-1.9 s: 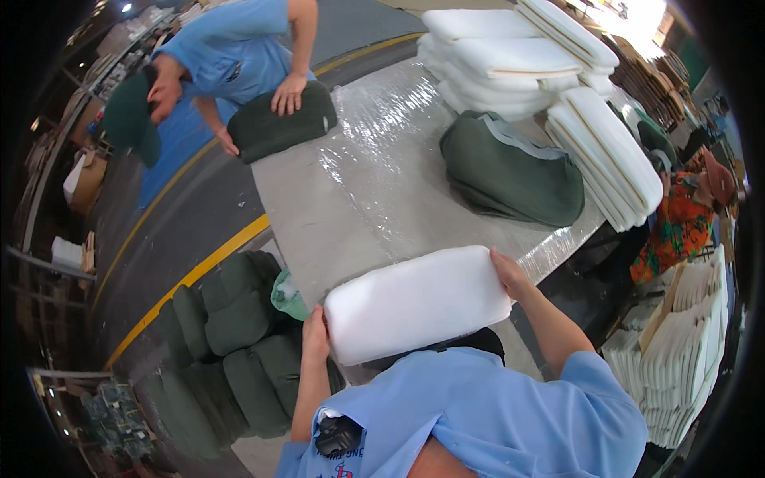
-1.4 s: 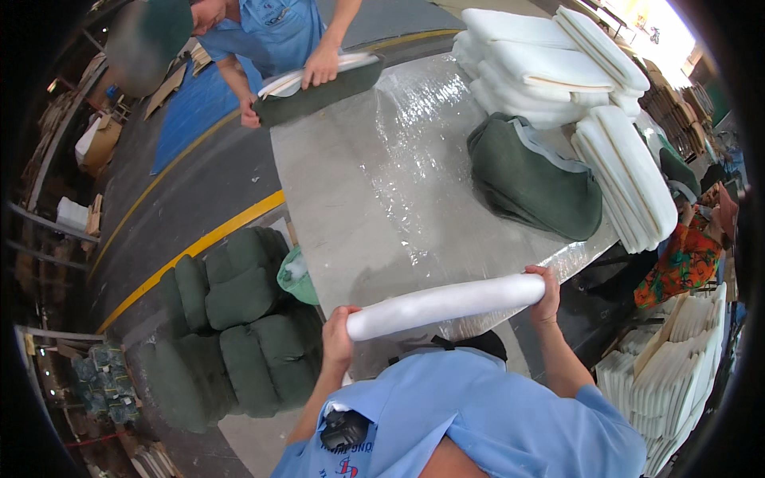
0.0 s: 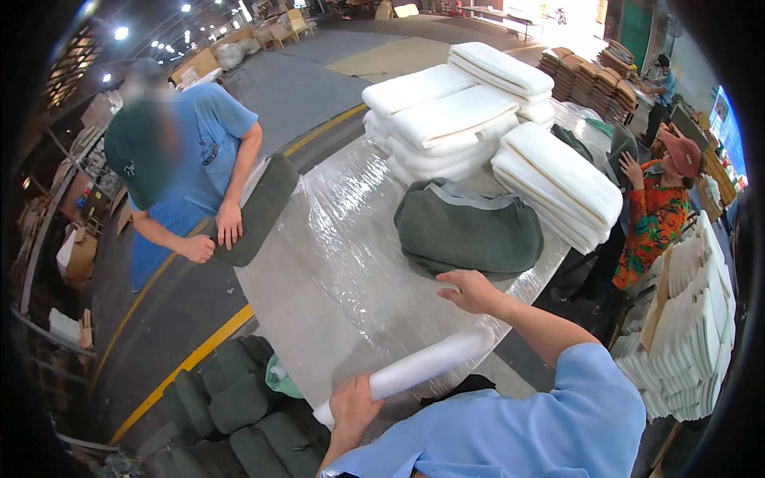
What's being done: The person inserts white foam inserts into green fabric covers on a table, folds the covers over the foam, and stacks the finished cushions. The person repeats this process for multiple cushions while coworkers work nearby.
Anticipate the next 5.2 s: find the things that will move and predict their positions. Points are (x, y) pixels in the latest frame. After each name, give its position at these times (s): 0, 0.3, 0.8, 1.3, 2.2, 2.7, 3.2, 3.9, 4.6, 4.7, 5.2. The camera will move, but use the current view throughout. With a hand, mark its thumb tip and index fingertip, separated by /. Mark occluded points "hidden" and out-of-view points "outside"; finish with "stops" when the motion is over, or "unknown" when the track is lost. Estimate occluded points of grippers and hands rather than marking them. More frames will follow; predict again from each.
white foam insert: (412, 369) (409, 376) (408, 375) (418, 380) (428, 372) (428, 372) (428, 372) (428, 372) hidden hidden hidden
green fabric cover: (469, 233) (469, 233) (473, 231) (424, 236) (397, 291) (408, 294) (412, 317) (414, 317) (436, 364) (409, 363) (414, 356)
left hand: (383, 396)/(371, 380) (380, 400)/(370, 382) (379, 401)/(373, 382) (395, 414)/(387, 389) (375, 367)/(381, 345) (363, 349)/(382, 319) (373, 348)/(392, 318) (375, 364)/(377, 329) (368, 368)/(390, 346) (365, 362)/(387, 340) (368, 344)/(384, 324)
right hand: (440, 292)/(439, 278) (423, 262)/(423, 236) (425, 245)/(423, 239) (456, 210)/(447, 208) (431, 239)/(418, 236) (448, 233)/(428, 232) (448, 244)/(429, 250) (455, 269)/(449, 272) (349, 339)/(353, 344) (339, 351)/(341, 351) (362, 356)/(358, 353)

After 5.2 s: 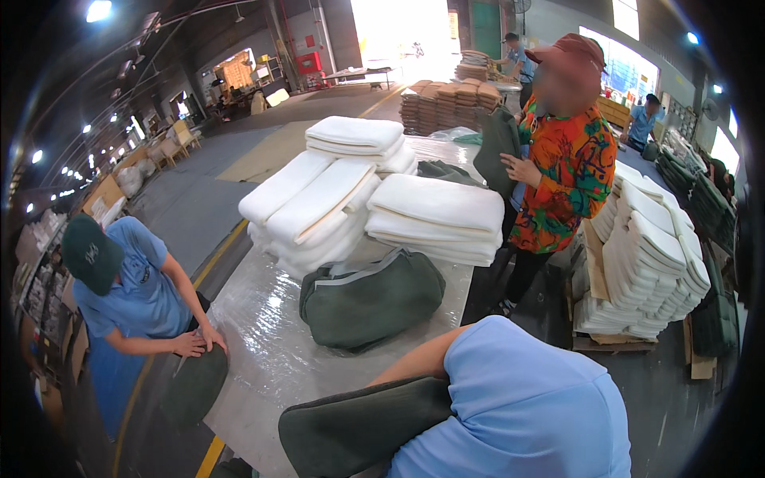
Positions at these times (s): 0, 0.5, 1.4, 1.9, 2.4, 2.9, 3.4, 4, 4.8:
white foam insert: hidden hidden hidden hidden (432, 387) (422, 381) (425, 401) hidden hidden
green fabric cover: (359, 428) (351, 434) (355, 461) (370, 470) (351, 466) (354, 463) (328, 465) outside (359, 469)
left hand: (309, 433)/(319, 412) (307, 450)/(313, 428) outside outside (327, 475)/(319, 467) (312, 468)/(306, 456) outside/(296, 472) outside outside
right hand: (308, 444)/(307, 443) (329, 442)/(325, 443) outside outside (369, 435)/(355, 430) (428, 431)/(393, 404) (394, 446)/(384, 417) (381, 477)/(386, 467) (399, 453)/(398, 439)

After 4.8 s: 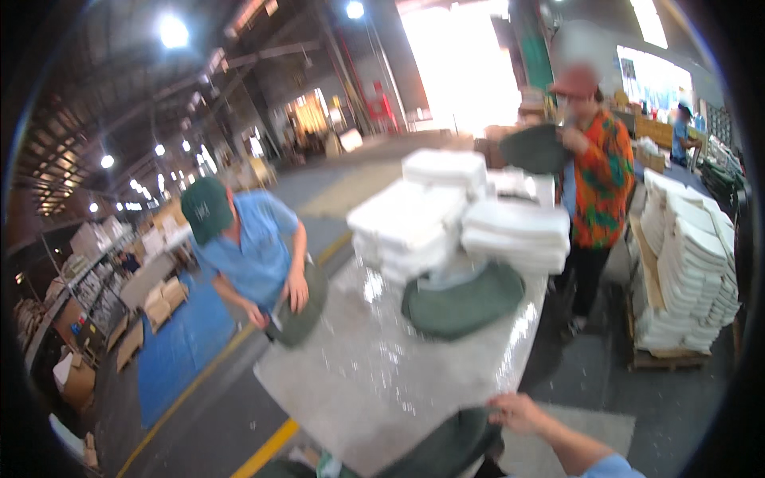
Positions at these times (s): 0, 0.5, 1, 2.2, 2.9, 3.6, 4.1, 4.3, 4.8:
green fabric cover: (445, 447) (444, 452) (454, 450) (463, 470) (451, 464) (453, 463) (455, 466) (457, 464) (443, 465)
left hand: outside (462, 435)/(484, 401) (468, 428)/(493, 395) (506, 427)/(520, 413) (489, 441)/(491, 433) (491, 439)/(481, 437) (492, 441)/(485, 444) stops
right hand: (491, 418)/(490, 406) (490, 420)/(490, 409) (494, 433)/(494, 423) (489, 452)/(467, 457) (506, 447)/(489, 447) (496, 440)/(495, 434) (496, 449)/(482, 433) (495, 450)/(483, 438) (497, 442)/(501, 431)

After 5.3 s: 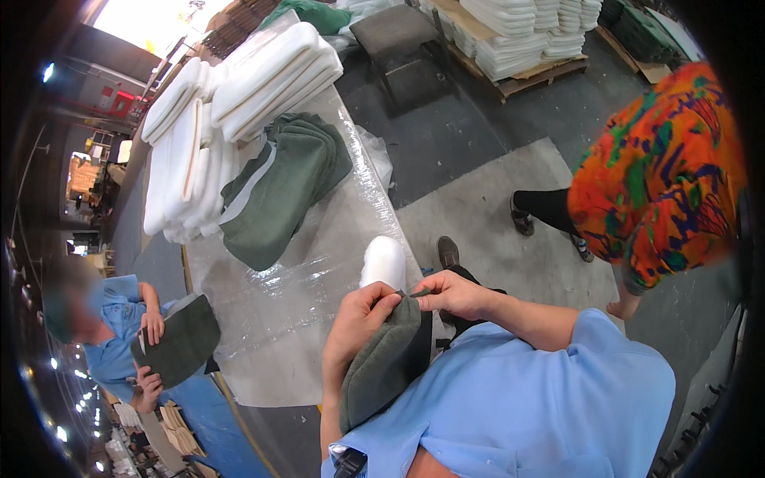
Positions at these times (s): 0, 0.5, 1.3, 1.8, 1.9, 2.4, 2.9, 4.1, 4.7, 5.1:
white foam insert: (384, 265) (385, 262) (385, 258) (384, 246) (387, 249) hidden hidden (422, 267) (413, 257) (407, 249)
green fabric cover: (385, 361) (383, 363) (377, 354) (384, 336) (385, 334) (387, 302) (385, 294) (438, 297) (437, 286) (415, 310)
left hand: (396, 297)/(397, 302) (414, 289)/(409, 308) (405, 286)/(395, 303) (401, 264)/(393, 261) (400, 261)/(395, 259) (394, 229)/(393, 244) (398, 230)/(400, 250) (442, 240)/(441, 242) (432, 239)/(426, 244) (395, 304)/(404, 309)
right hand: (414, 303)/(410, 306) (414, 299)/(412, 301) (407, 292)/(413, 296) (400, 272)/(402, 269) (397, 270)/(392, 267) (399, 234)/(398, 240) (399, 229)/(394, 237) (429, 231)/(420, 244) (418, 235)/(413, 248) (406, 233)/(404, 245)

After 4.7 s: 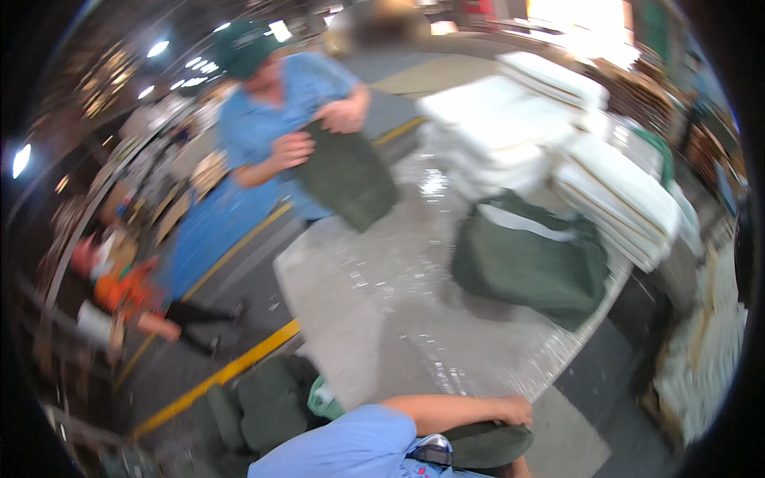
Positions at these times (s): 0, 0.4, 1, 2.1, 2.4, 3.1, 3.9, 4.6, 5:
white foam insert: (506, 419) (514, 413) (513, 410) (510, 411) (512, 417) (506, 401) (497, 377) (495, 418) (498, 413)
green fabric cover: (480, 445) (454, 434) (472, 436) (434, 430) (441, 433) (415, 448) (424, 443) (433, 452) (439, 446)
left hand: (527, 431)/(519, 423) (464, 425)/(455, 427) (493, 405)/(490, 399) (398, 411)/(391, 415) (382, 424)/(375, 423) (362, 436)/(367, 432) (442, 382)/(447, 382) (467, 423)/(459, 420) (490, 425)/(483, 426)
right hand: (524, 412)/(510, 410) (525, 402)/(512, 402) (520, 407)/(509, 407) (519, 400)/(511, 400) (562, 403)/(563, 398) (441, 460)/(428, 433) outside/(423, 457) outside/(484, 474) (499, 428)/(499, 419)

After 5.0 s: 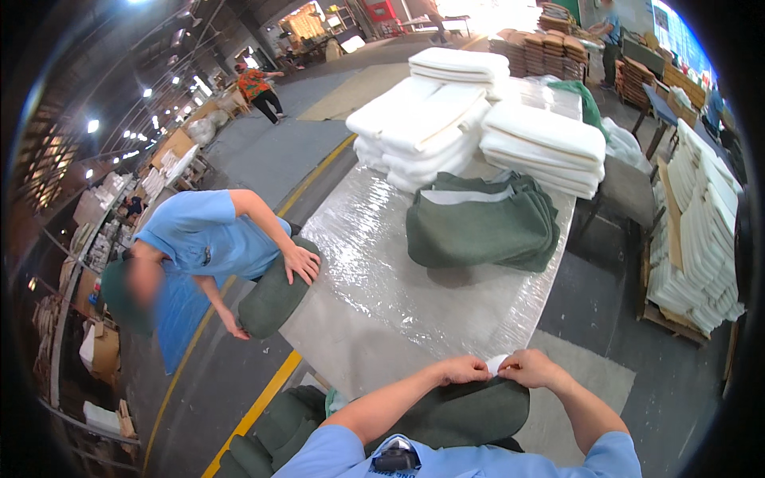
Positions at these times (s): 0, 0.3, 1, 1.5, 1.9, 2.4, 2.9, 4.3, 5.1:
white foam insert: (496, 364) (499, 363) (502, 358) (500, 366) (497, 367) (492, 370) hidden (464, 375) (488, 378)
left hand: (494, 377)/(488, 381) (497, 369)/(490, 375) (501, 372)/(497, 376) (501, 370)/(504, 360) (499, 370)/(503, 354) (496, 379)/(497, 363) (496, 377)/(499, 374) (492, 383)/(493, 370) (467, 387)/(466, 392)
right hand: (502, 375)/(499, 369) (503, 382)/(502, 380) (499, 382)/(499, 378) (506, 371)/(505, 370) (508, 378)/(503, 378) (502, 381)/(500, 373) (501, 372)/(501, 362) (505, 383)/(506, 380) (494, 389)/(494, 383)

